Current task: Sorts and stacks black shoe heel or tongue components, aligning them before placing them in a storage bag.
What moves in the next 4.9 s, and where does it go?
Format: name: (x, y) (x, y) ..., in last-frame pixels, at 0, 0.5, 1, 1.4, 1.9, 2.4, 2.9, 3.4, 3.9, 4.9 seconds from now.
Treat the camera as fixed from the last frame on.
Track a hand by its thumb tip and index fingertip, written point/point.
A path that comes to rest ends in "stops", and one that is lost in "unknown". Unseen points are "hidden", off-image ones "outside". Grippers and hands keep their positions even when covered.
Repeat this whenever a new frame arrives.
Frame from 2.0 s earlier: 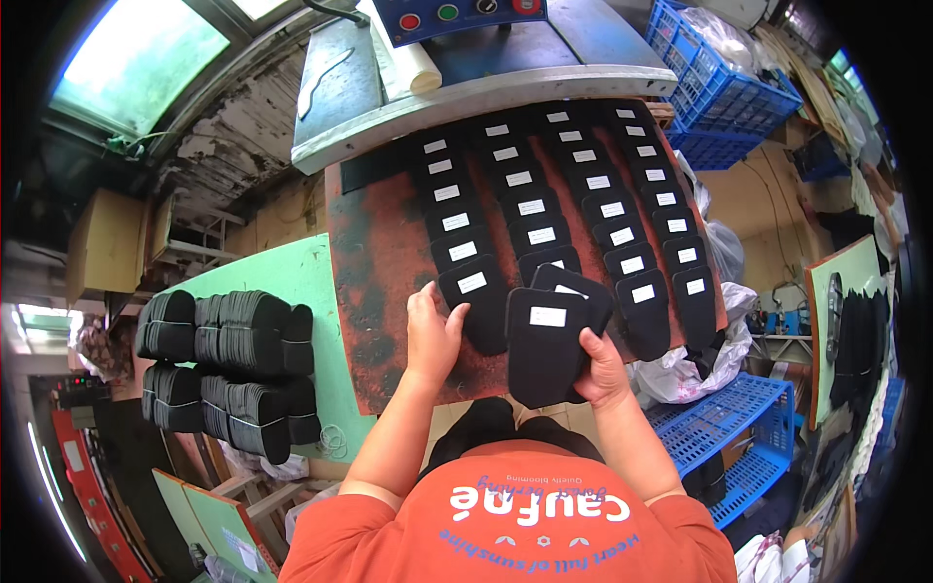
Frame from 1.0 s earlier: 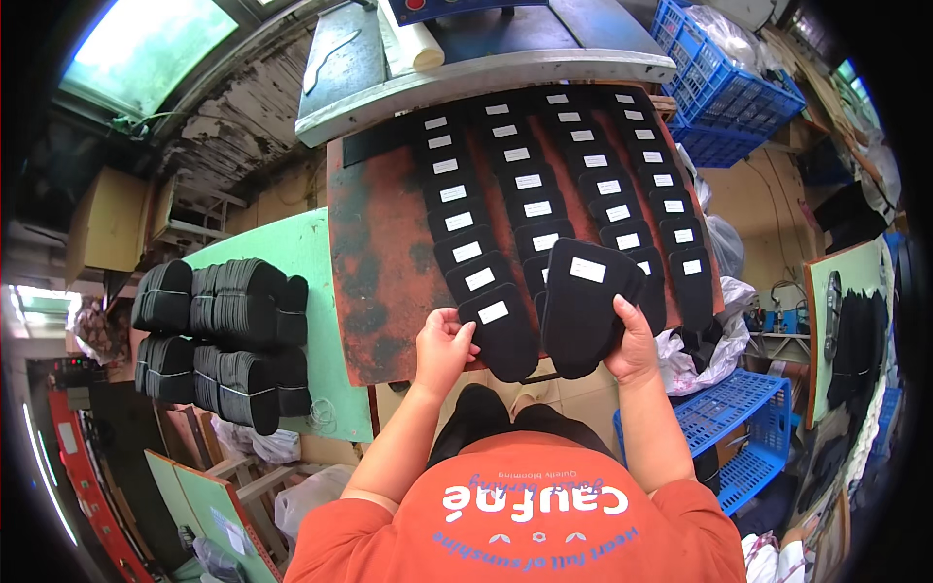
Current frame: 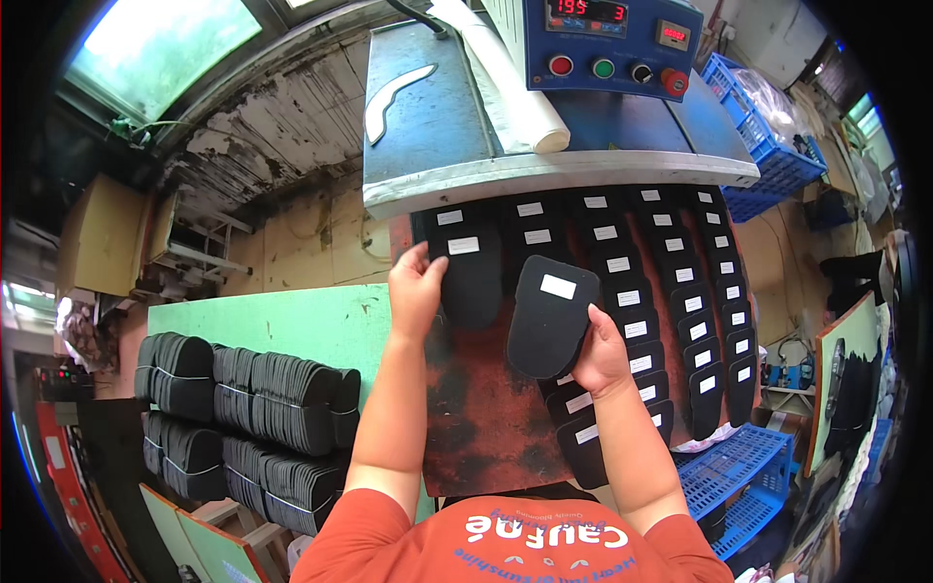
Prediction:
red sliding press tray: (576, 328) (576, 328) (576, 328) (576, 328) (576, 328) (576, 328) (576, 328) (585, 311) (562, 210) hidden
handful of black labelled pieces: (551, 316) (556, 316) (556, 334) (559, 349) (565, 390) (569, 422) hidden hidden hidden hidden
banded bundle of black pieces: (299, 493) (299, 493) (299, 493) (299, 493) (299, 493) (299, 493) (299, 493) (299, 493) (306, 481) (488, 486)
black labelled shoe piece: (468, 274) (456, 251) (456, 251) (456, 251) (456, 251) (456, 251) (456, 251) hidden hidden hidden
black labelled shoe piece: hidden (466, 309) (463, 286) (463, 286) (463, 286) (463, 286) (463, 286) hidden hidden hidden
black labelled shoe piece: hidden hidden (469, 341) (468, 321) (468, 321) (468, 321) (468, 321) hidden hidden hidden
black labelled shoe piece: hidden hidden hidden (478, 376) (475, 357) (475, 357) (475, 357) hidden hidden hidden
black labelled shoe piece: hidden hidden hidden hidden hidden (494, 416) (482, 385) hidden hidden hidden
black labelled shoe piece: hidden hidden hidden hidden hidden hidden (501, 453) (510, 435) (510, 435) hidden
left hand: (445, 261)/(432, 246) (442, 292)/(433, 276) (443, 324)/(434, 307) (449, 357)/(436, 337) (453, 385)/(438, 368) (472, 412)/(455, 395) (467, 427)/(455, 411) (404, 473)/(374, 463) (335, 498)/(292, 488) (460, 489)/(470, 461)
right hand: (589, 306)/(559, 293) (590, 299)/(560, 289) (591, 312)/(557, 305) (593, 325)/(560, 322) (600, 361)/(566, 359) (596, 400)/(579, 389) (608, 448)/(593, 454) (616, 404)/(601, 411) (599, 249)/(592, 257) (518, 435)/(426, 417)

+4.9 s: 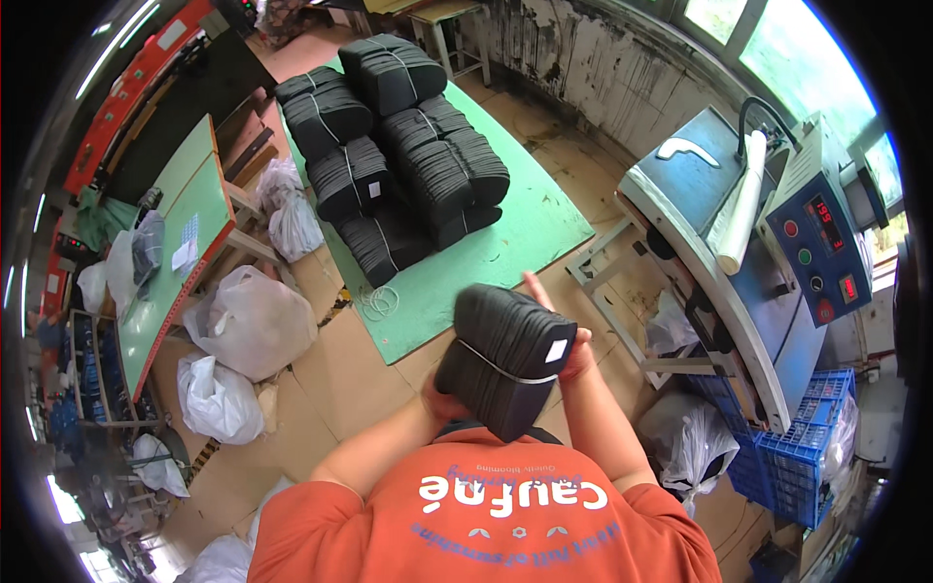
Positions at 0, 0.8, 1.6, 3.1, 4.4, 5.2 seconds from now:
banded bundle of black pieces: (504, 359) (477, 314) (484, 281) (429, 265) stops
banded bundle of black pieces: (388, 245) (388, 245) (389, 230) (469, 339) (352, 229) (387, 238)
left hand: (460, 351)/(490, 344) (468, 339)/(474, 324) (411, 255)/(396, 219) (454, 370)/(468, 345) (356, 254)/(362, 238) (300, 221)/(286, 197)
right hand: (589, 336)/(524, 276) (501, 311)/(519, 280) (512, 274)/(516, 275) (499, 340)/(523, 304) (387, 224)/(421, 228) (712, 374)/(703, 349)

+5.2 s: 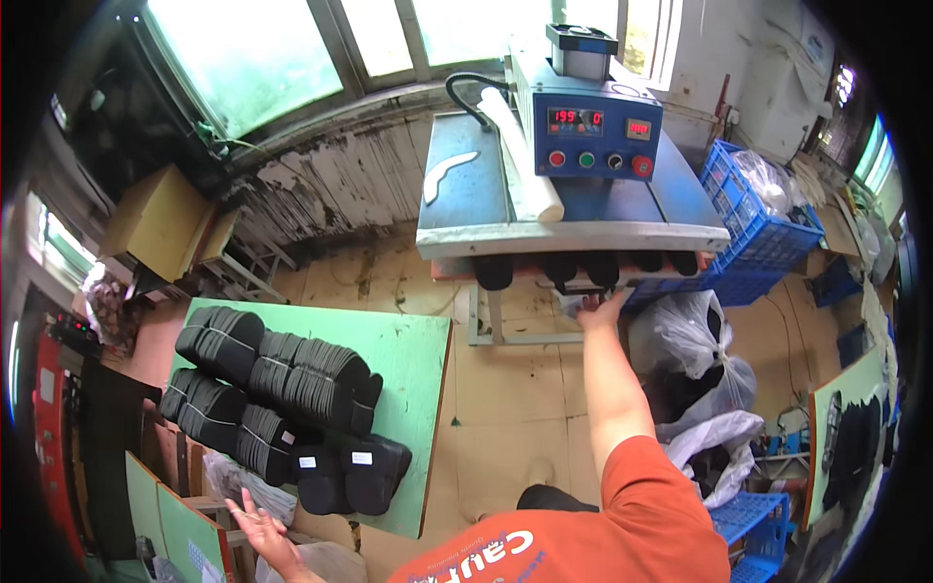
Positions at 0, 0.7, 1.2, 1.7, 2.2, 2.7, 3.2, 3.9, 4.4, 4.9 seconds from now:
red sliding press tray: (569, 268) (560, 310) (573, 347) stops
stack of black labelled pieces: hidden hidden (603, 395) (622, 464) (549, 459) (559, 395) (568, 434) (510, 390) (518, 400) (528, 399)
left hand: (257, 508)/(233, 497) (557, 342)/(551, 318) (604, 332)/(590, 322) (629, 445)/(649, 418) (526, 295)/(515, 293) (475, 302)/(473, 308) (465, 370)/(470, 378) (444, 326)/(460, 298) (497, 353)/(514, 353) (504, 397)/(511, 351)
right hand: (622, 293)/(598, 287) (630, 375)/(602, 373) (623, 441)/(608, 427) (621, 479)/(630, 451) (553, 479)/(563, 456) (565, 408)/(582, 368) (584, 443)/(564, 425) (527, 432)/(523, 378) (539, 440)/(537, 371) (535, 444)/(529, 373)

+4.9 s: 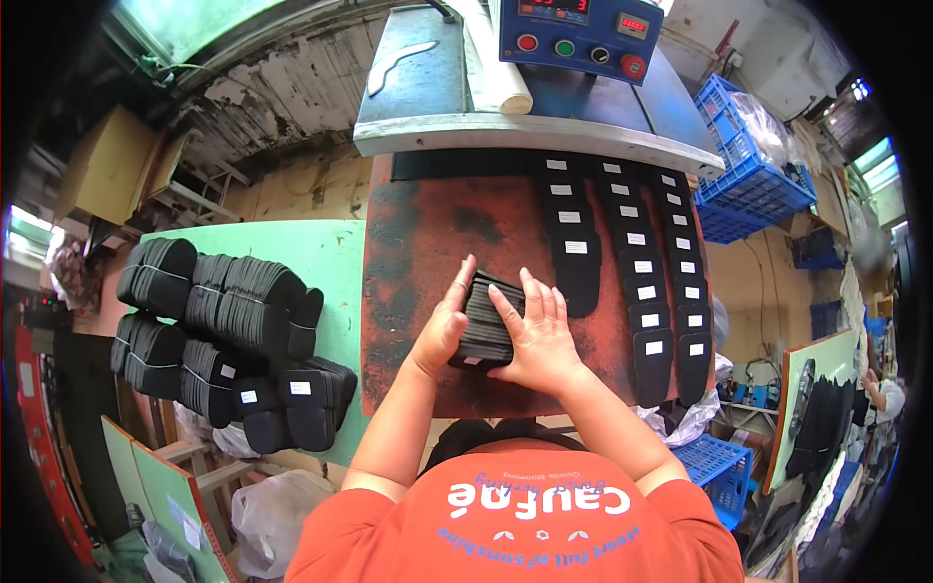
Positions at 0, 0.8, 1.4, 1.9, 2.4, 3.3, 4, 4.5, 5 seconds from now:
stack of black labelled pieces: (488, 321) (659, 464) (689, 447) hidden hidden hidden hidden hidden hidden
stack of black labelled pieces: hidden hidden hidden hidden (525, 245) (626, 338) (655, 315) (644, 335) (660, 309)
white rubber band: hidden (570, 389) (686, 448) hidden hidden hidden hidden hidden hidden
left hand: (458, 319)/(471, 264) (558, 359)/(546, 371) (655, 465)/(671, 459) (584, 359)/(585, 361) (527, 179)/(496, 170) (613, 313)/(618, 310) (619, 244)/(623, 250) (634, 264)/(635, 283) (656, 308)/(643, 264)
right hand: (495, 372)/(490, 291) (653, 479)/(636, 421) (691, 455)/(698, 437) (707, 382)/(720, 374) (552, 320)/(582, 285) (628, 380)/(642, 362) (669, 365)/(694, 321) (634, 387)/(664, 329) (648, 346)/(680, 279)

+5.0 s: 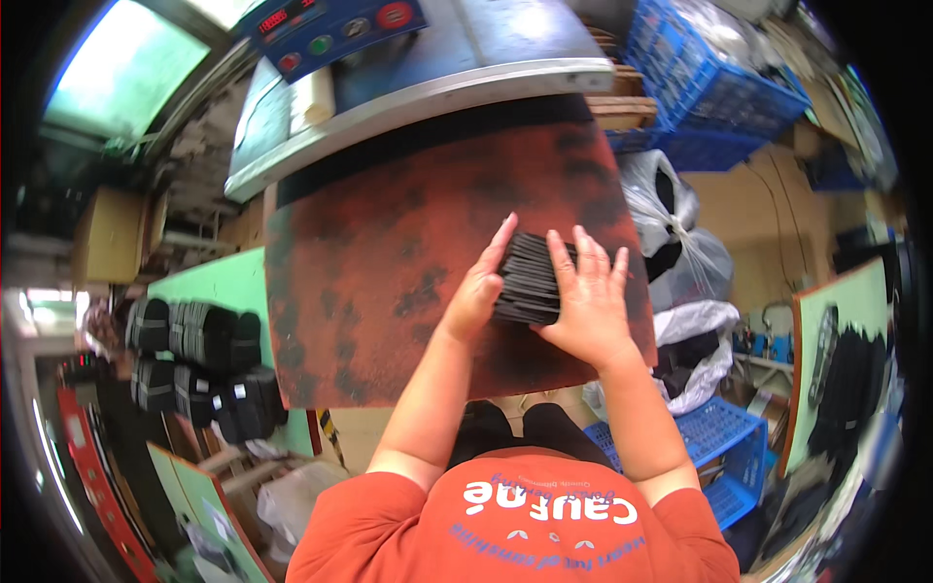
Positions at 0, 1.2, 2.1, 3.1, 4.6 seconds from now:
stack of black labelled pieces: (534, 277) (320, 418) (622, 440) (639, 397) hidden
white rubber band: hidden (263, 434) (572, 454) (643, 392) hidden
left hand: (493, 283)/(514, 225) (263, 434)/(268, 438) (546, 455)/(554, 447) (582, 389)/(582, 389) (571, 277)/(565, 275)
right hand: (540, 322)/(555, 234) (333, 425)/(318, 398) (613, 475)/(647, 418) (646, 413)/(641, 396) (690, 396)/(703, 393)

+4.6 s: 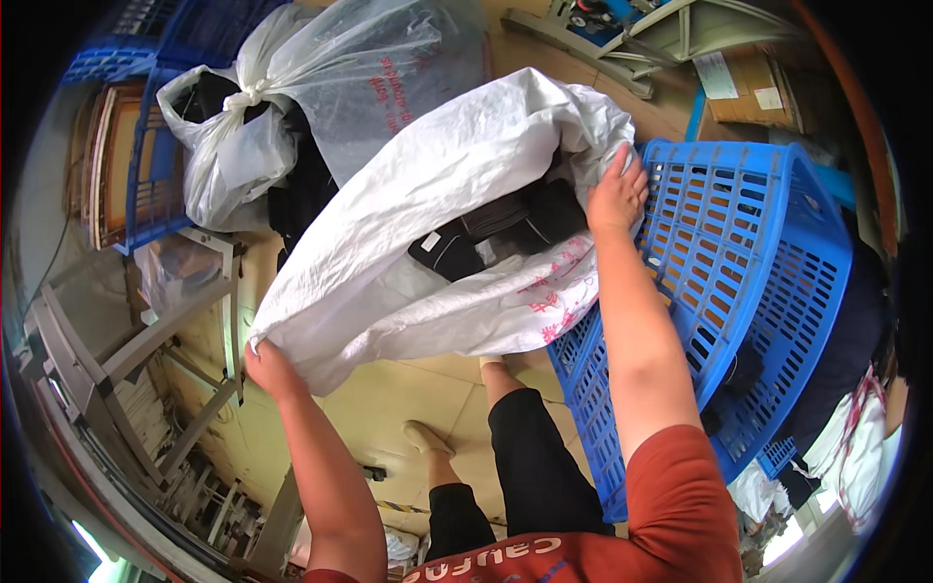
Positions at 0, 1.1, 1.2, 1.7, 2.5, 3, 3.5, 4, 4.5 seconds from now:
banded bundle of black pieces: outside outside outside outside outside outside outside (229, 582) outside
white woven sack: (452, 233) (504, 223) (485, 232) (471, 248) (472, 285) stops
left hand: (258, 333)/(263, 326) (314, 284)/(283, 276) (358, 308)/(294, 279) (466, 408)/(463, 410) outside outside outside outside/(223, 576) outside
right hand: (604, 177)/(618, 151) (535, 280)/(531, 249) (545, 342)/(547, 312) (599, 87)/(644, 64) (428, 561)/(408, 537) outside/(304, 571) outside (225, 579)/(226, 556) outside

